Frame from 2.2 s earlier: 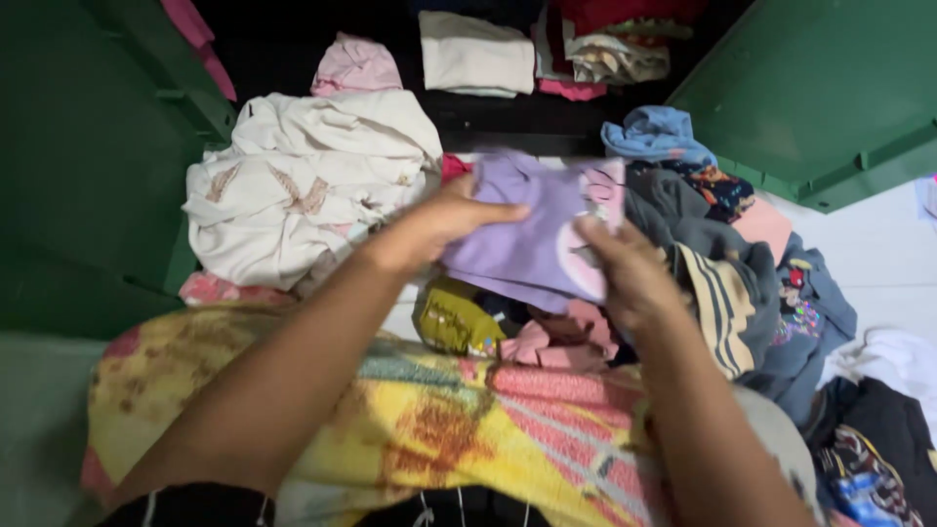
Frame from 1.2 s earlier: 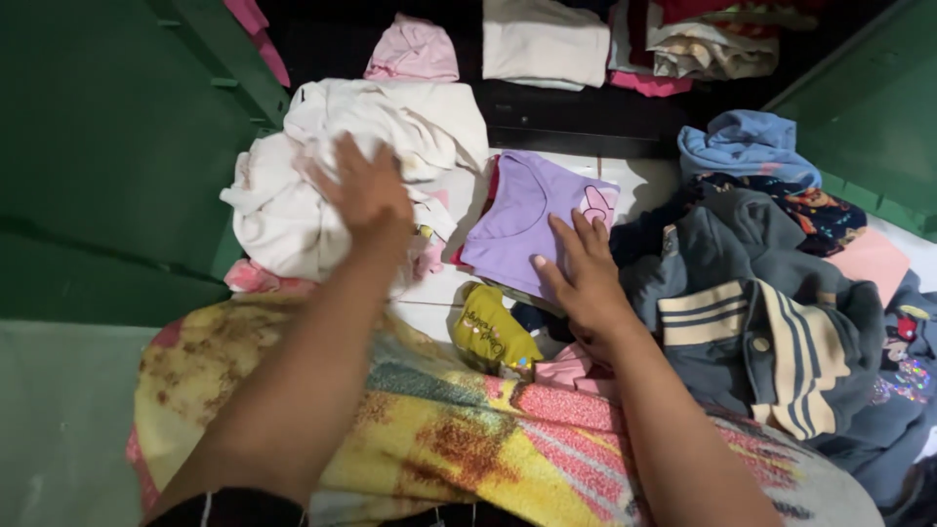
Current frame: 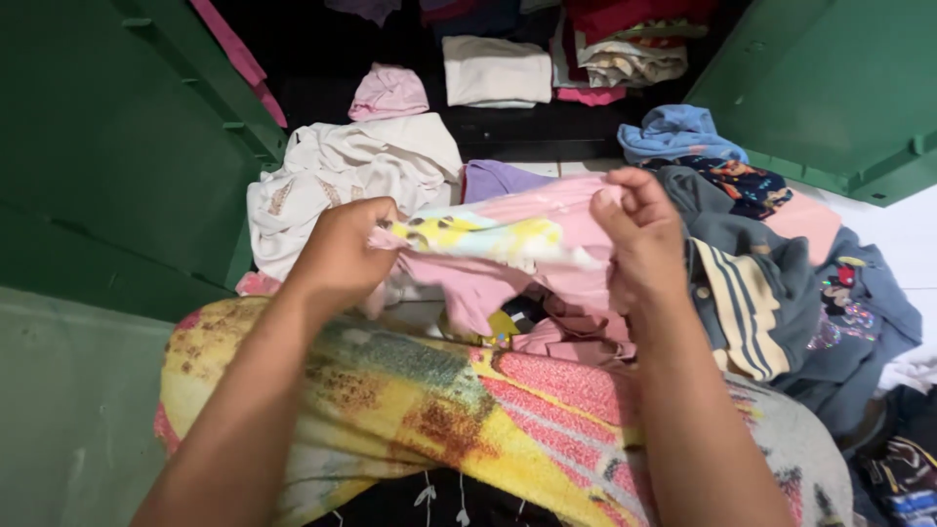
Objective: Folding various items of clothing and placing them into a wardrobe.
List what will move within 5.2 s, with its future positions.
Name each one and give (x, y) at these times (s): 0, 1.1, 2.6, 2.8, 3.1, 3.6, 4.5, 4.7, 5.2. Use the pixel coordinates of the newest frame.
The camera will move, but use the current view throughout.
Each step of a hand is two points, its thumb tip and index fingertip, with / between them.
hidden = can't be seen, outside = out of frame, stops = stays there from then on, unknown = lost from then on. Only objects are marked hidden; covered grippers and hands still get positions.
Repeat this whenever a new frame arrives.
pink printed T-shirt: (505, 249) (651, 366) (739, 357) (697, 464) (696, 416) (882, 305) (692, 452) (677, 440) (698, 421)
left hand: (395, 250)/(408, 238) (557, 405)/(537, 375) (456, 337)/(495, 311) (541, 411)/(588, 397) (572, 347)/(567, 311) (594, 259)/(617, 235) (509, 431)/(519, 425) (565, 326)/(551, 341) (572, 303)/(580, 296)
right hand: (595, 205)/(609, 177) (769, 433)/(741, 407) unknown

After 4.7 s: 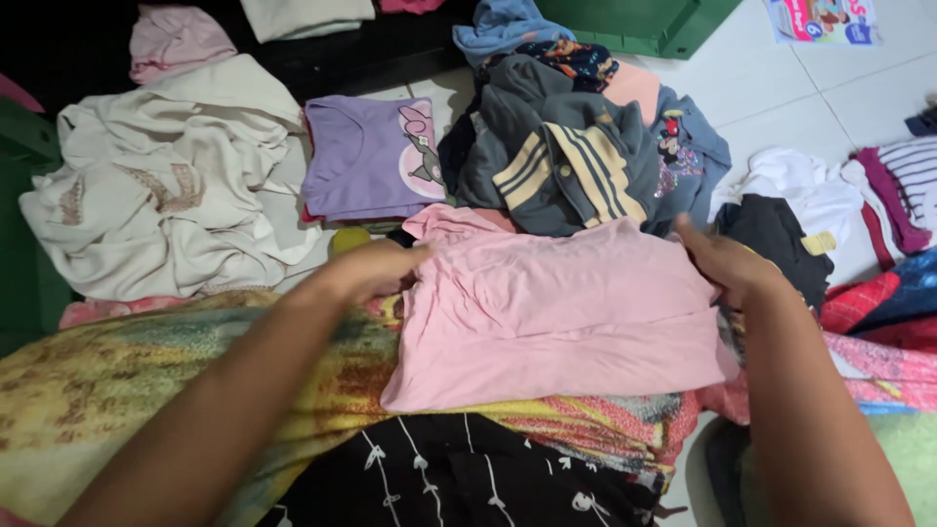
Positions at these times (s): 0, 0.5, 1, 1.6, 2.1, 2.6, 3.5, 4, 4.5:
pink printed T-shirt: (556, 315) (561, 289) (563, 328) (572, 324) (459, 324) (435, 344) (293, 157) (330, 132) (314, 162)
left hand: (433, 250)/(426, 270) (427, 223)/(434, 214) (473, 321)/(493, 276) (576, 339)/(568, 274) (553, 402)/(555, 367) (449, 431)/(454, 328) (190, 112)/(260, 135) (279, 146)/(285, 150) (309, 259)/(286, 271)
right hand: (685, 223)/(675, 252) (745, 221)/(751, 200) (704, 282)/(687, 290) (731, 293)/(716, 278) (414, 317)/(404, 291) (556, 312)/(510, 305) (406, 116)/(396, 112) (399, 158)/(400, 145) (388, 184)/(388, 170)

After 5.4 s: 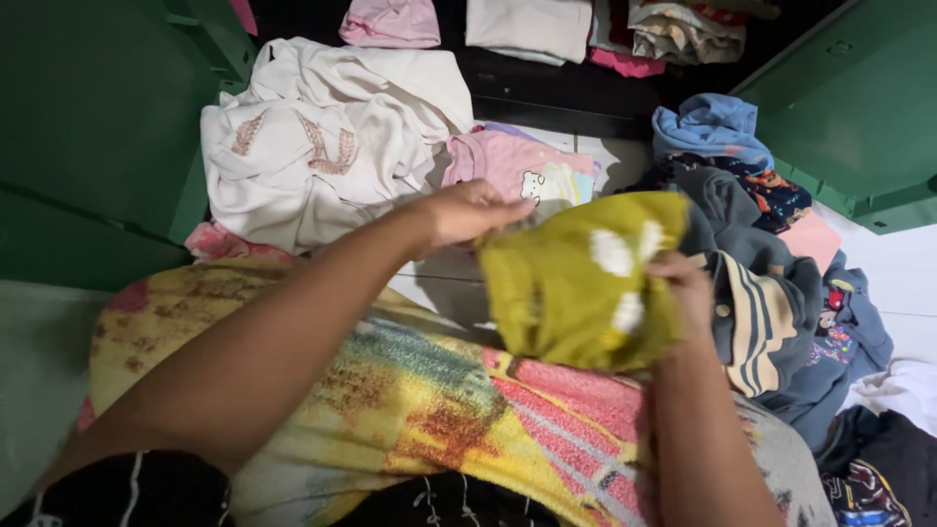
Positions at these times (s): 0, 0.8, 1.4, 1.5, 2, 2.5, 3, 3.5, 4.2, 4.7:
purple cartoon T-shirt: (512, 132) (512, 132) (512, 132) (512, 132) (496, 269) (448, 251) (501, 294) hidden hidden hidden
olive green cloud-print shirt: (583, 281) (522, 207) (561, 211) (558, 212) (553, 210) (501, 189) (545, 232) (535, 203) (564, 209) (556, 227)
light blue lettered T-shirt: (710, 132) (710, 132) (710, 132) (710, 132) (710, 132) (710, 132) (710, 132) (710, 132) (767, 140) (705, 264)
left hand: (529, 214)/(503, 227) (487, 176)/(458, 166) (552, 172)/(519, 95) (562, 191)/(540, 122) (526, 178)/(511, 189) (477, 172)/(471, 183) (507, 219)/(502, 248) (499, 193)/(499, 195) (572, 232)/(578, 187) (716, 235)/(711, 189)
right hand: (653, 277)/(648, 268) (582, 215)/(598, 209) (611, 220)/(639, 201) (594, 227)/(626, 197) (600, 225)/(617, 218) (611, 234)/(584, 246) (603, 226)/(610, 221) (584, 229)/(603, 210) (783, 149)/(801, 137) (898, 231)/(882, 203)

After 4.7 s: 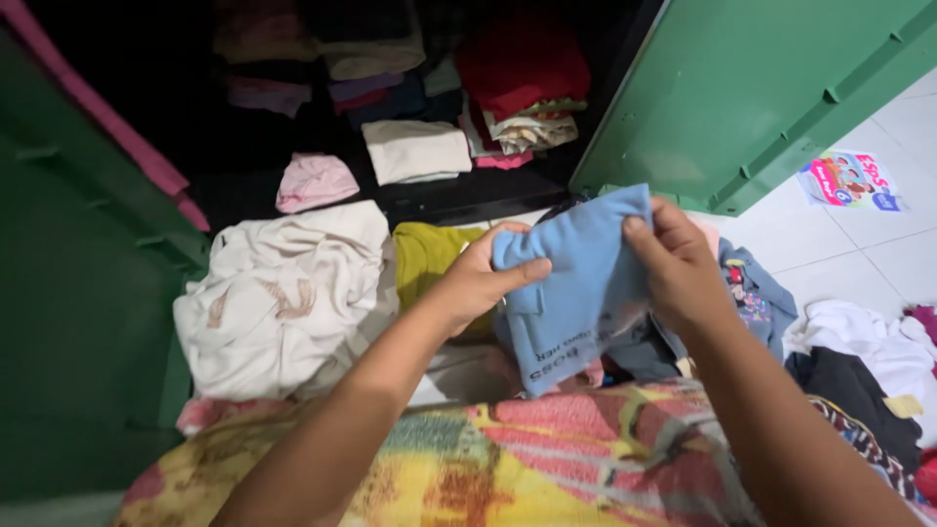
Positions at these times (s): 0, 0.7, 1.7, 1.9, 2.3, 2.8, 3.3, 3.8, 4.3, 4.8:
light blue lettered T-shirt: (574, 285) (730, 317) (643, 428) (632, 409) (586, 302) (454, 280) (448, 281) (446, 282) (453, 286) (453, 286)
navy monkey-print shirt: (635, 218) (635, 218) (635, 218) (635, 218) (635, 218) (635, 218) (635, 218) (575, 217) (612, 208) (662, 242)
left hand: (543, 261)/(537, 235) (599, 336)/(606, 286) (593, 413)/(609, 432) (586, 399)/(602, 416) (521, 318)/(486, 279) (420, 269)/(395, 244) (423, 263)/(408, 273) (423, 263)/(408, 266) (459, 257)/(452, 211) (600, 224)/(611, 219)
right hand: (635, 224)/(624, 212) (786, 353)/(770, 334) (672, 385)/(687, 349) (648, 480)/(622, 389) (635, 282)/(617, 279) (497, 277)/(498, 269) (495, 268)/(507, 263) (549, 258)/(577, 221) (582, 224)/(583, 220) (653, 258)/(676, 207)

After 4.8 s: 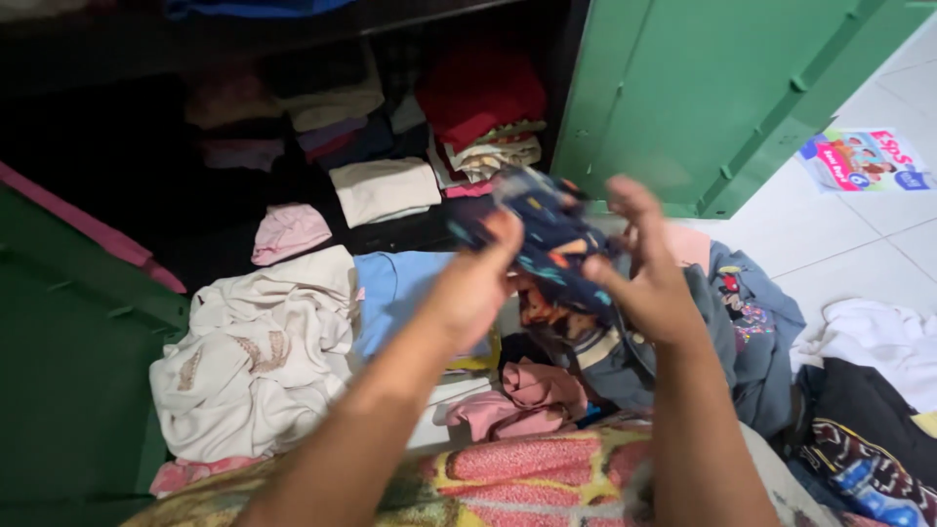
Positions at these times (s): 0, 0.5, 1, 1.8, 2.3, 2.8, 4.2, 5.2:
navy monkey-print shirt: (545, 252) (501, 303) (515, 372) (593, 468) (503, 374) (615, 455) (508, 516) (603, 490)
left hand: (528, 233)/(545, 225) (453, 173)/(473, 159) (492, 247)/(517, 226) outside/(590, 433) (474, 322)/(485, 296) (479, 478)/(492, 406) outside/(442, 440) (491, 395)/(507, 420)
right hand: (584, 262)/(602, 205) (650, 313)/(671, 228) (622, 284)/(646, 260) (747, 336)/(731, 272) (660, 371)/(651, 349) (911, 423)/(879, 411) (521, 336)/(505, 326) (741, 390)/(734, 368)

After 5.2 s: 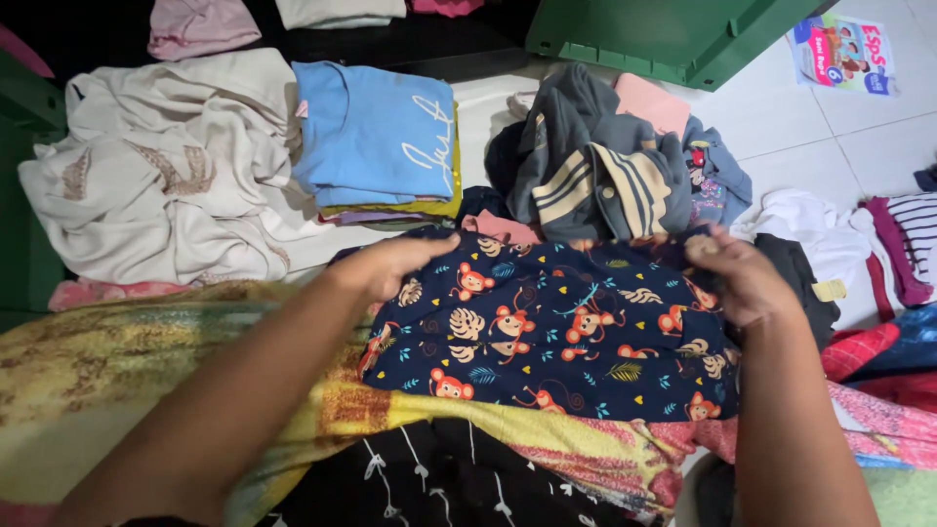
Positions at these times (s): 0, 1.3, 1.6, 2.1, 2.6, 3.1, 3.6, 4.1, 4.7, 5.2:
navy monkey-print shirt: (553, 325) (551, 332) (525, 322) (490, 296) (524, 327) (560, 335) (564, 332) (459, 325) (479, 231) (372, 94)
left hand: (452, 240)/(464, 265) (426, 307)/(448, 265) (456, 276)/(438, 238) (434, 284)/(436, 202) (426, 294)/(446, 287) (494, 322)/(509, 249) (622, 444)/(598, 323) (515, 463)/(508, 423) (434, 288)/(445, 258) (289, 40)/(325, 61)
right hand: (689, 254)/(685, 236) (787, 344)/(758, 322) (567, 216)/(569, 233) (479, 238)/(463, 175) (698, 368)/(633, 324) (746, 325)/(747, 320) (680, 307)/(676, 278) (535, 320)/(496, 284) (527, 185)/(521, 182) (462, 97)/(442, 102)

